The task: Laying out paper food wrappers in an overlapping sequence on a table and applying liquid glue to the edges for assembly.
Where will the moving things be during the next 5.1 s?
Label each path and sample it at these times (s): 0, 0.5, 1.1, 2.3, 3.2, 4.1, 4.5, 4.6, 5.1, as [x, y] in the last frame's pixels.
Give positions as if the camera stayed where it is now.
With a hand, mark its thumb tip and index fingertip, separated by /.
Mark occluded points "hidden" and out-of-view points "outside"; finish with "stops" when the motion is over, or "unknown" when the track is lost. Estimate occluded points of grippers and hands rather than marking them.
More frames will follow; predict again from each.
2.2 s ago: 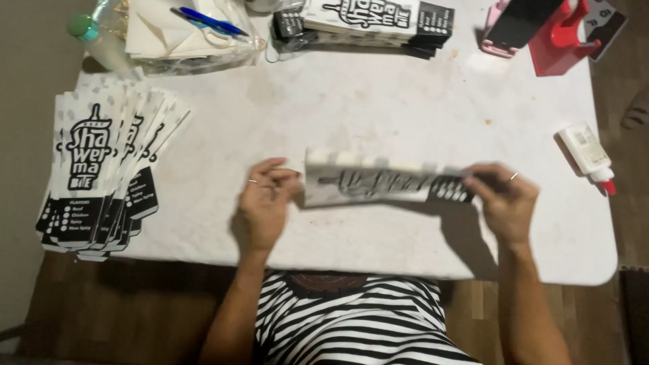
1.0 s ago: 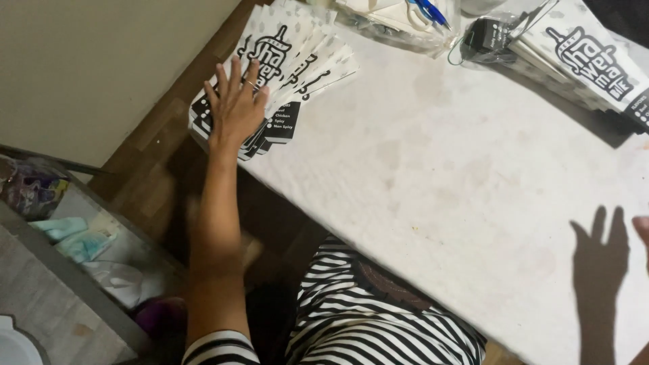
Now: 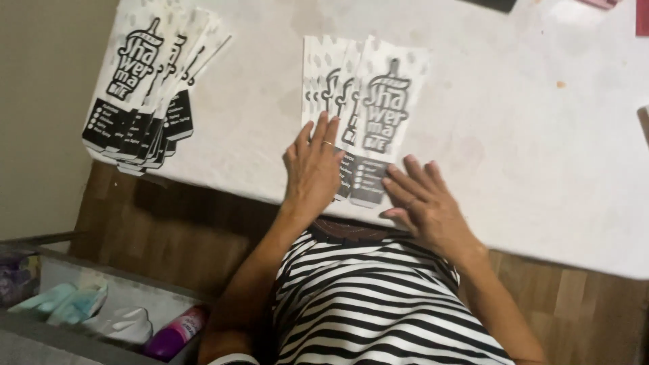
black and white shawarma wrapper: [384, 120] [454, 124] [449, 135] [440, 139] [553, 151] [568, 149] [568, 149] [568, 149] [580, 149]
black and white shawarma wrapper: [351, 114] [371, 115] [371, 115] [371, 115] [398, 119] [478, 148] [476, 149] [476, 148] [483, 144]
left hand: [339, 154]/[335, 120] [419, 225]/[420, 201] [423, 223]/[419, 217] [420, 221]/[418, 211] [363, 188]/[395, 164] [447, 235]/[444, 226] [450, 227]/[445, 219] [451, 229]/[447, 217] [448, 227]/[469, 199]
right hand: [381, 212]/[380, 181] [423, 227]/[428, 207] [434, 222]/[437, 221] [443, 223]/[441, 218] [516, 229]/[520, 210] [463, 232]/[466, 231] [464, 226]/[472, 231] [462, 226]/[471, 228] [532, 227]/[536, 216]

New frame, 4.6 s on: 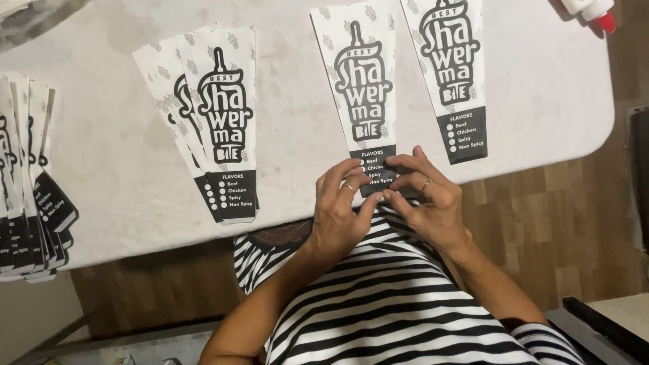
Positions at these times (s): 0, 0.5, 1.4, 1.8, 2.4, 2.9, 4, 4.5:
black and white shawarma wrapper: [450, 64] [462, 57] [511, 44] [501, 50] stops
black and white shawarma wrapper: [364, 99] [369, 92] [449, 53] [443, 57] [442, 56] [442, 56] [442, 56] [451, 49]
black and white shawarma wrapper: [226, 122] [226, 122] [226, 122] [226, 122] [308, 98] [347, 95] [348, 103] [396, 61]
left hand: [377, 193]/[367, 184] [372, 194]/[379, 158] [441, 157]/[454, 115] [433, 157]/[447, 114] [320, 146]/[311, 115] [357, 206]/[354, 186] [350, 194]/[356, 183] [394, 161]/[405, 135]
right hand: [383, 189]/[392, 188] [451, 160]/[449, 148] [492, 139]/[496, 121] [495, 140]/[497, 122] [478, 145]/[488, 127] [360, 203]/[359, 187] [374, 192]/[372, 188] [448, 152]/[450, 135]

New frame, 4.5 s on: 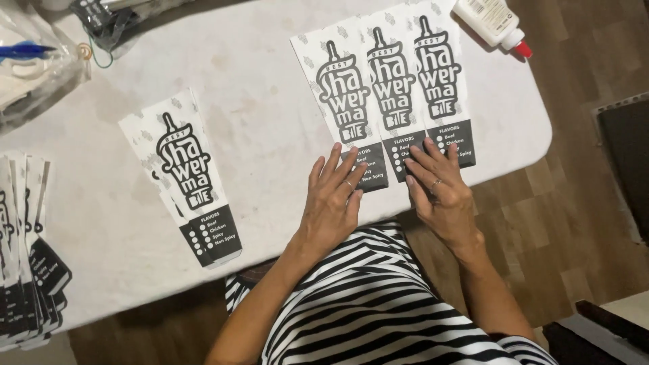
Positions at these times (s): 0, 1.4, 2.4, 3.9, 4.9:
black and white shawarma wrapper: [347, 103] [362, 98] stops
black and white shawarma wrapper: [189, 174] [279, 143] [286, 145] [319, 111] [323, 107]
black and white shawarma wrapper: hidden [178, 178] [178, 178] [187, 174] [262, 129]
left hand: [360, 190]/[366, 165] [309, 240]/[300, 219] [307, 231]/[300, 220] [229, 226]/[225, 200] [296, 217]/[291, 203]
right hand: [406, 176]/[405, 161] [312, 242]/[304, 226] [310, 229]/[311, 227] [328, 202]/[323, 192] [299, 213]/[296, 204]

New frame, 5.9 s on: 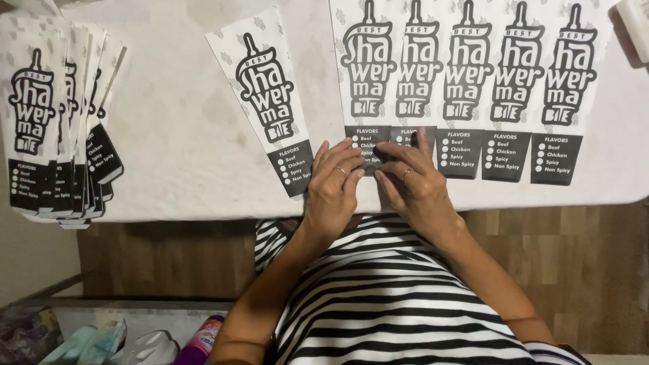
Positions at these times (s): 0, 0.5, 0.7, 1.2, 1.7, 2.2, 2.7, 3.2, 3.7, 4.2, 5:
black and white shawarma wrapper: [270, 103] [270, 103] [275, 97] [316, 79] [318, 79] [321, 78] [327, 79] stops
black and white shawarma wrapper: [31, 114] [31, 114] [31, 114] [31, 114] [31, 114] [31, 114] [31, 114] [34, 119] [256, 84] [279, 79] [273, 101]
black and white shawarma wrapper: hidden hidden hidden hidden hidden hidden hidden hidden [214, 87] [230, 85] [226, 91]
left hand: [363, 168]/[362, 162] [327, 166]/[339, 155] [309, 160]/[309, 136] [342, 147]/[340, 116] [328, 182]/[323, 166] [326, 170]/[322, 165] [298, 164]/[308, 156] [46, 156]/[5, 140] [253, 147]/[246, 121] [293, 134]/[270, 102] [254, 129]/[230, 93]
right hand: [375, 170]/[380, 170] [376, 171]/[374, 159] [376, 173]/[366, 155] [378, 174]/[367, 154] [331, 181]/[333, 172] [328, 170]/[334, 170] [325, 173]/[326, 170] [330, 179]/[322, 168] [330, 174]/[324, 167] [336, 172]/[324, 164] [336, 172]/[323, 164]

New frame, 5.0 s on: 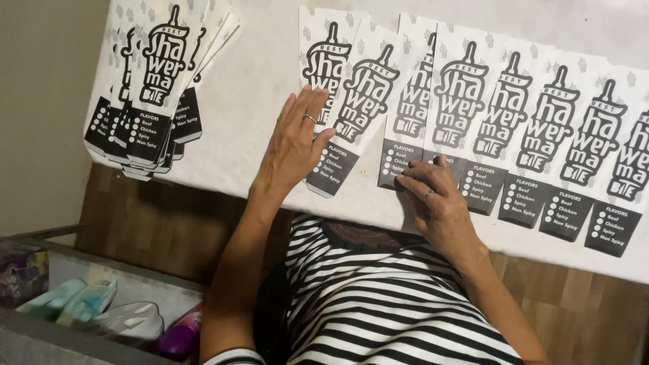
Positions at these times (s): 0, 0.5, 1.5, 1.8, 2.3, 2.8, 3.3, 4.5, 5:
black and white shawarma wrapper: [358, 109] [372, 112] [373, 95] [373, 91] stops
left hand: [338, 130]/[328, 93] [375, 165]/[369, 121] [367, 181]/[365, 153] [356, 186]/[355, 175] [357, 177]/[354, 175] [347, 171]/[355, 164] [328, 161]/[327, 138] [322, 169]/[319, 160] [312, 166]/[324, 156]
right hand: [406, 190]/[398, 179] [406, 190]/[398, 179] [401, 188]/[396, 176] [366, 188]/[369, 181] [365, 179]/[371, 181] [369, 179]/[370, 177] [370, 181]/[358, 169] [327, 169]/[332, 169] [354, 170]/[354, 159]

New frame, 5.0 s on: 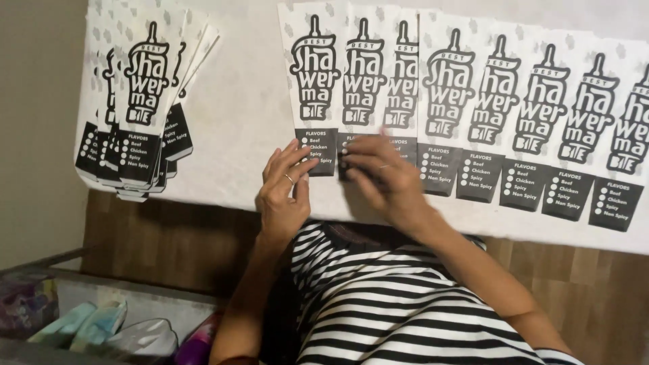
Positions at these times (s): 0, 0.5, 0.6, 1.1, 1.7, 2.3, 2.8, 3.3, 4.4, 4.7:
black and white shawarma wrapper: hidden hidden hidden hidden hidden [208, 77] [272, 82] [262, 80] [221, 72] [219, 73]
black and white shawarma wrapper: hidden hidden hidden hidden hidden hidden hidden [292, 57] [269, 77] [269, 80]
left hand: [306, 174]/[318, 162] [361, 177]/[359, 151] [360, 178]/[358, 149] [321, 169]/[329, 147] [200, 139]/[182, 122] [223, 130]/[203, 123] [273, 146]/[275, 122] [253, 137]/[255, 119] [232, 114]/[205, 110] [267, 164]/[266, 146]
right hand: [349, 174]/[347, 163] [386, 187]/[391, 170] [385, 187]/[391, 170] [350, 183]/[352, 167] [344, 189]/[346, 170] [360, 185]/[361, 164] [356, 179]/[352, 162] [296, 175]/[288, 160] [267, 187]/[261, 162] [294, 167]/[285, 149]

